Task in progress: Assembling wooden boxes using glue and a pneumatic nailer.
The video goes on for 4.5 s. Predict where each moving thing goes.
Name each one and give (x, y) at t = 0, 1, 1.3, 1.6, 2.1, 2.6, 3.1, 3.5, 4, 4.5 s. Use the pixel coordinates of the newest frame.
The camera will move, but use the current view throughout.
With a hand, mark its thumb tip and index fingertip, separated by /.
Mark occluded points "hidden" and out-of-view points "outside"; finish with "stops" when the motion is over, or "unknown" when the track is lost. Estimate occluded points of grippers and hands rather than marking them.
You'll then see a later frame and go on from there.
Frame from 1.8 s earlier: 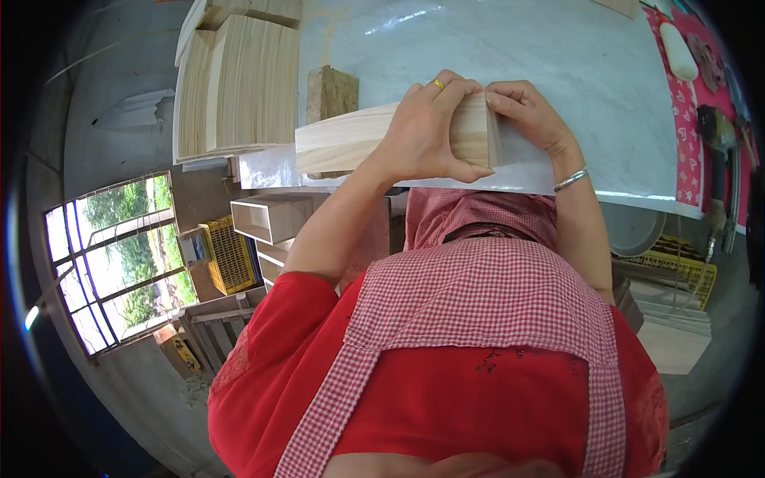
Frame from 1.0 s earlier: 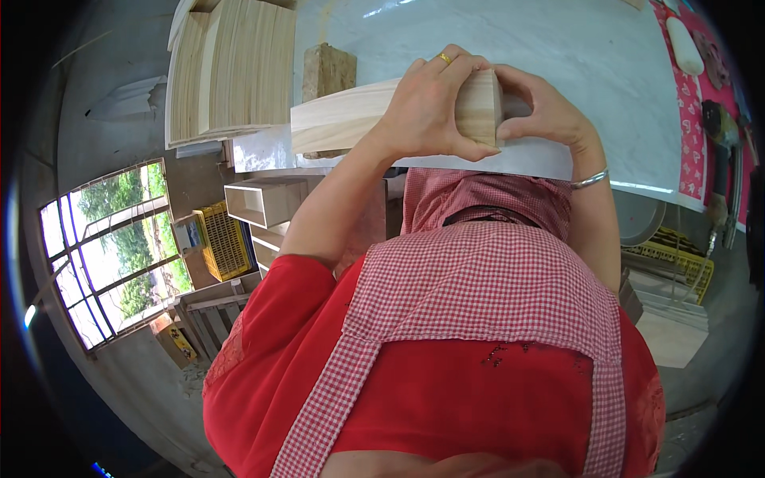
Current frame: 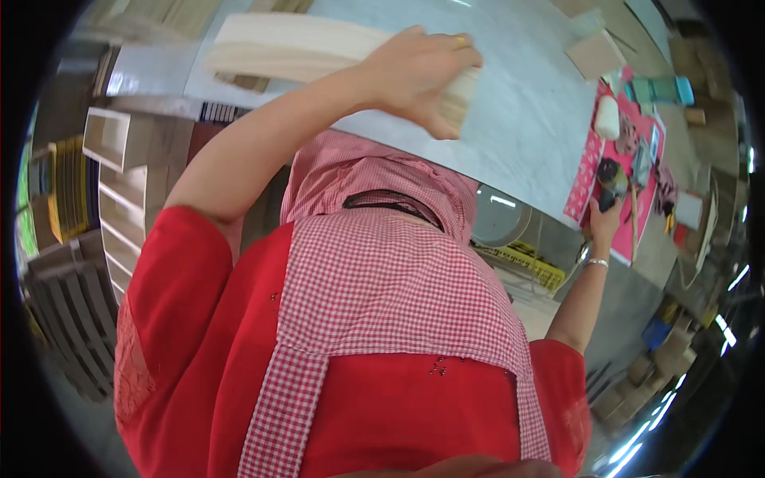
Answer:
long wood panel with darker grain: (341, 50) (362, 46) (360, 49) (350, 52) (351, 52) (345, 55) (347, 62) outside (388, 78) (382, 81)
small square wood end piece: (466, 105) (463, 112) (463, 111) (464, 110) (457, 113) (450, 117) (444, 120) hidden hidden hidden
small square wood end piece: (594, 54) (594, 54) (594, 54) (594, 54) (594, 54) (594, 54) (594, 54) (594, 54) (602, 52) (621, 87)
yellow and black pneumatic nailer: (611, 186) (555, 147) (551, 140) (555, 138) (558, 81) (546, 74) (622, 165) (604, 189) (609, 194) (609, 194)
left hand: (444, 122)/(473, 63) (449, 128)/(459, 73) (451, 122)/(467, 70) (442, 113)/(452, 56) (450, 131)/(455, 65) (449, 134)/(452, 68) (380, 65)/(367, 39) outside (343, 75)/(347, 73) (378, 143)/(381, 148)
right hand: (594, 195)/(614, 196) (555, 182)/(574, 144) (555, 180)/(567, 143) (564, 178)/(571, 140) (564, 119)/(579, 91) (556, 108)/(567, 89) (607, 191)/(626, 167) (585, 204)/(608, 193) (567, 47)/(611, 76) (598, 77)/(618, 82)

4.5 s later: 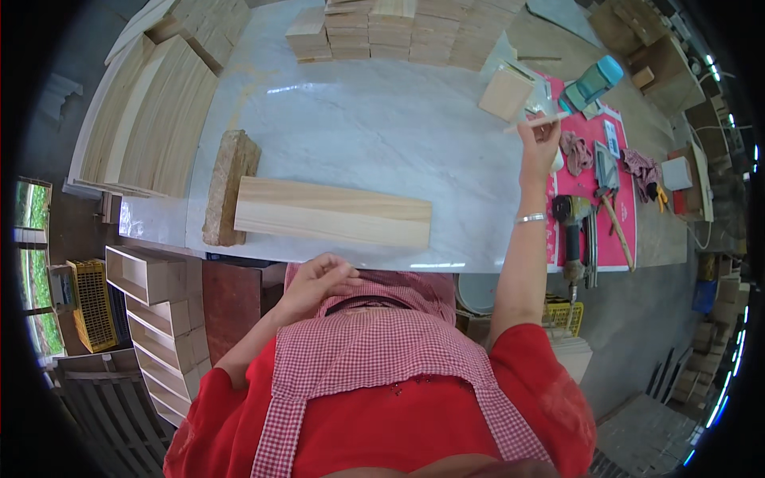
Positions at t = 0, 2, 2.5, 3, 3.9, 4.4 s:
small square wood end piece: (538, 122) (434, 215) (437, 216) (439, 225) (443, 221) (445, 222)
right hand: (520, 121)/(548, 109) (420, 246)/(433, 186) (420, 245)/(433, 186) (422, 247)/(437, 190) (422, 285)/(440, 235) (421, 258)/(450, 198)

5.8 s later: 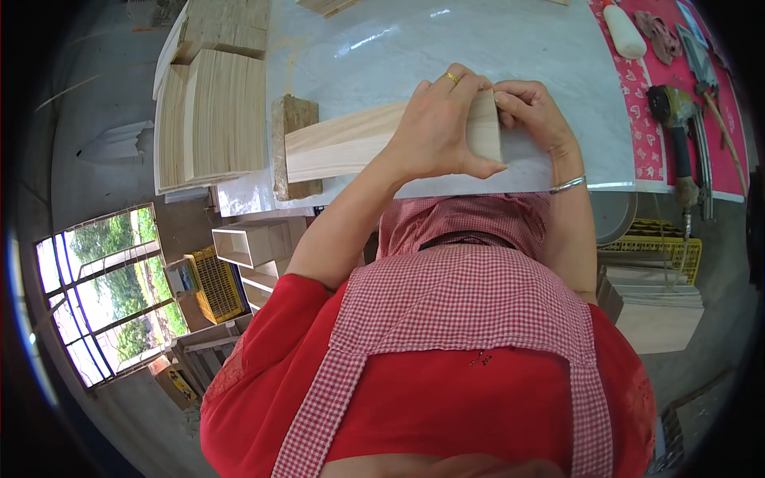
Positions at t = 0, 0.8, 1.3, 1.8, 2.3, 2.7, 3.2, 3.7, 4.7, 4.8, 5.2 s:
long wood panel with darker grain: (387, 135) (369, 147) (361, 141) (365, 135) (366, 137) (362, 138) (357, 147) (355, 147) (420, 141) (420, 139) (418, 149)
small square wood end piece: hidden hidden (287, 207) (292, 204) (293, 203) (291, 206) (279, 208) (277, 207) (313, 152) stops
small square wood end piece: (500, 125) (481, 139) (487, 150) (490, 142) (493, 140) (489, 139) hidden hidden (507, 121) (510, 117) (508, 139)
yellow and black pneumatic nailer: (677, 125) (677, 125) (682, 114) (603, 138) (536, 160) (525, 154) (499, 97) (467, 98) (673, 114) (671, 101) (666, 136)
left hand: (491, 163)/(484, 88) (503, 153)/(493, 80) (514, 148)/(503, 77) (512, 143)/(505, 75) (516, 140)/(506, 78) (517, 144)/(503, 80) (517, 157)/(483, 92) (517, 161)/(482, 93) (469, 165)/(461, 146) (475, 162)/(465, 134) (483, 168)/(470, 119)
right hand: (495, 104)/(483, 98) (545, 125)/(550, 82) (678, 136)/(694, 123) (638, 156)/(645, 119) (605, 169)/(610, 115) (604, 159)/(605, 111) (594, 104)/(598, 61) (588, 97)/(588, 57) (676, 125)/(693, 103) (659, 86)/(677, 64) (627, 32)/(651, 31)

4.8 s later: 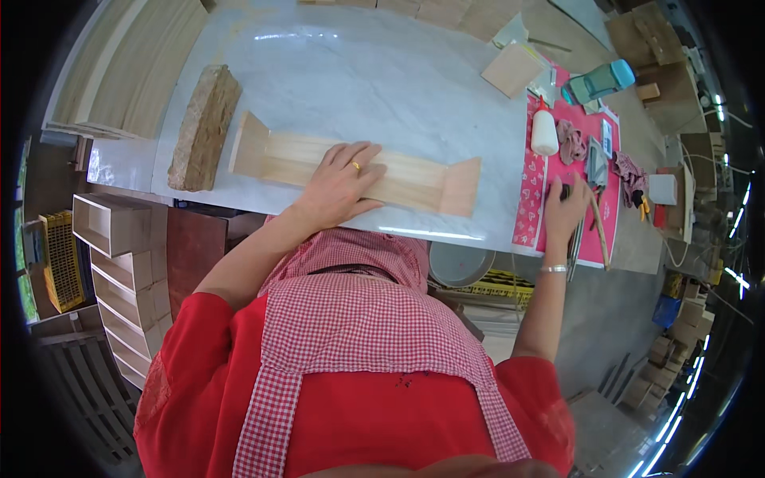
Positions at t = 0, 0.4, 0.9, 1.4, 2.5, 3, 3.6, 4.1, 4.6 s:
small square wood end piece: (460, 186) (451, 202) stops
yellow and black pneumatic nailer: (570, 201) (565, 221) stops
white glue bottle with red nozzle: (544, 130) (555, 140) (389, 174) (300, 189) (532, 210) (520, 265) (533, 226) (559, 165) (542, 123)
left hand: (379, 201)/(379, 173) (382, 207)/(386, 161) (417, 202)/(417, 155) (407, 199)/(403, 154) (361, 190)/(365, 141) (351, 187)/(358, 138) unknown
right hand: (555, 181)/(579, 170) (547, 134)/(568, 139) (441, 163)/(468, 136) (351, 184)/(384, 129) (570, 210)/(581, 190) (543, 263)/(567, 236) (547, 218)/(571, 204) (555, 171)/(570, 177) (546, 127)/(558, 135)

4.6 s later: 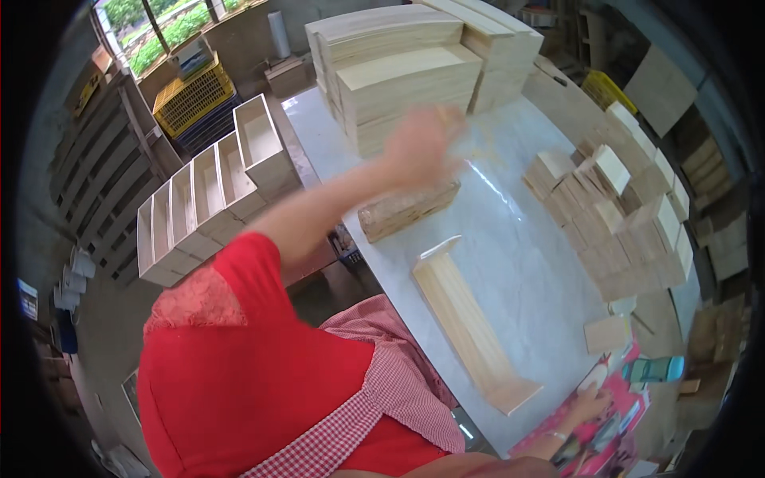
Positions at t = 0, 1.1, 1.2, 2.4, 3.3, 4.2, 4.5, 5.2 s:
long wood panel with darker grain: (466, 329) (466, 329) (466, 329) (466, 329) (482, 349) (479, 347) hidden hidden
small square wood end piece: (515, 396) (515, 396) (515, 396) hidden (516, 384) (505, 361) (505, 361) (509, 369)
long pale wood panel: (385, 20) (407, 35) (389, 54) (506, 305) (498, 333) (508, 339) stops
left hand: (460, 174)/(460, 139) (376, 41)/(380, 39) (368, 47)/(368, 45) (511, 383)/(568, 357) (478, 370)/(532, 337) (488, 371)/(541, 340) (485, 378)/(536, 349) (485, 375)/(535, 354)
right hand: (594, 383)/(597, 393) (563, 429)/(571, 431) (564, 428)/(572, 429) (549, 379)/(569, 374) (484, 394)/(534, 373) (474, 374)/(523, 351) stops

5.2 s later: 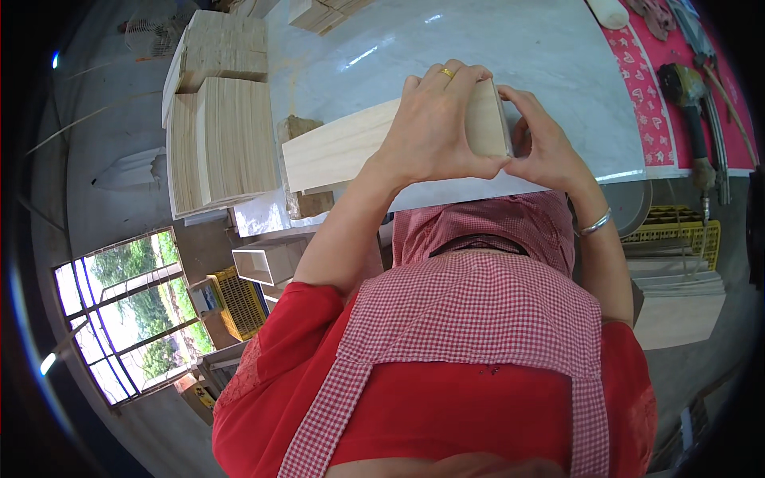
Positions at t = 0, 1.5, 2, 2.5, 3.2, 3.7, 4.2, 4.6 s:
long wood panel with darker grain: hidden hidden (419, 172) (419, 171) (440, 163) (385, 164) stops
small square wood end piece: (506, 119) (501, 119) (499, 116) (502, 115) (525, 105) (545, 97) stops
yellow and black pneumatic nailer: (690, 108) (690, 108) (690, 108) (690, 108) (687, 99) (698, 77) (651, 104) (629, 95)
long pale wood panel: (382, 141) (388, 141) (388, 141) (391, 143) (394, 135) (393, 120) stops
left hand: (492, 158)/(487, 80) (493, 154)/(482, 75) (497, 154)/(483, 75) (495, 153)/(481, 75) (507, 147)/(493, 71) (516, 140)/(506, 70) (526, 142)/(508, 70) (527, 143)/(506, 76)
right hand: (504, 163)/(499, 89) (500, 176)/(509, 111) (495, 186)/(509, 136) (483, 159)/(511, 85) (678, 110)/(696, 90) (698, 109)/(709, 107) (647, 154)/(646, 103) (624, 150)/(623, 95)

